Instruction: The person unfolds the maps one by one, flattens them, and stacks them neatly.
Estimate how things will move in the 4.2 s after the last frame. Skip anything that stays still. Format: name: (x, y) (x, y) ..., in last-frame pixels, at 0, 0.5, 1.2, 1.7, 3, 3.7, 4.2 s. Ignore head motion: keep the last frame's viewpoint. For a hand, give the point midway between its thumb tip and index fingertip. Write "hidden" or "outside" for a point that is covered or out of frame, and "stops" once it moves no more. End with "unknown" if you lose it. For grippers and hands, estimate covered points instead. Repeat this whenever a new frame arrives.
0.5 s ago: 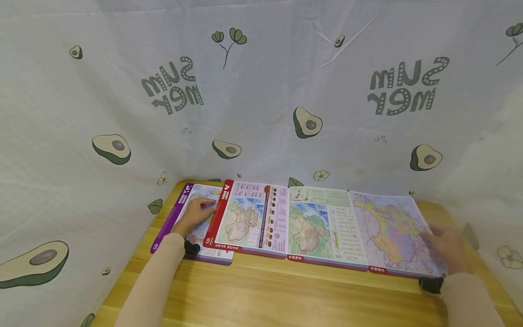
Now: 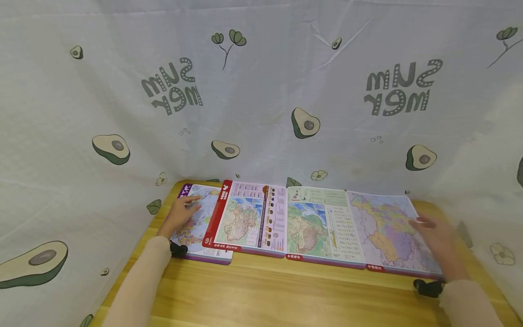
left hand: (207, 203) (196, 202) (184, 207) (182, 209) (181, 213) (178, 215) (176, 219)
right hand: (429, 218) (398, 215) (321, 230) (274, 241) (241, 260) (240, 261) (238, 263)

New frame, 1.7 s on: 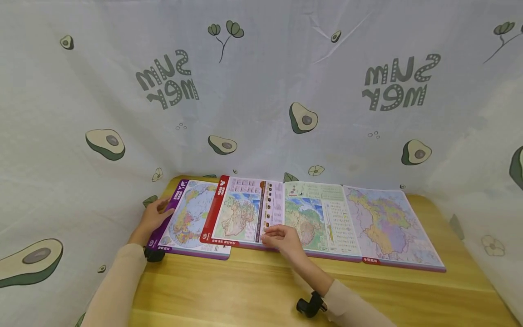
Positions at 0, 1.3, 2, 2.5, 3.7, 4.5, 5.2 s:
purple-edged folded world map: (196, 218) (195, 219) (195, 220) (193, 223) (190, 231) (188, 236) (185, 244)
left hand: (178, 205) (177, 209) (175, 212) (172, 215) (168, 224) (163, 233) (156, 244)
right hand: (273, 236) (239, 255) (238, 256) (236, 259) (236, 266) stops

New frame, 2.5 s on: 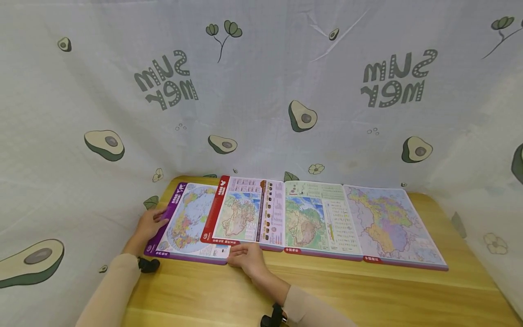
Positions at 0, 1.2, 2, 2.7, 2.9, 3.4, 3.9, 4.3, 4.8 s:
purple-edged folded world map: (193, 223) (190, 230) (189, 236) (185, 243) (184, 247) (183, 251) (182, 254) (180, 260) (177, 264)
left hand: (173, 215) (168, 224) (163, 233) (156, 244) (154, 248) (151, 254) (149, 258) (145, 264) (141, 272)
right hand: (236, 258) (236, 265) (236, 266) (236, 267) (236, 268) (236, 269) (236, 269) (235, 269) (234, 274)

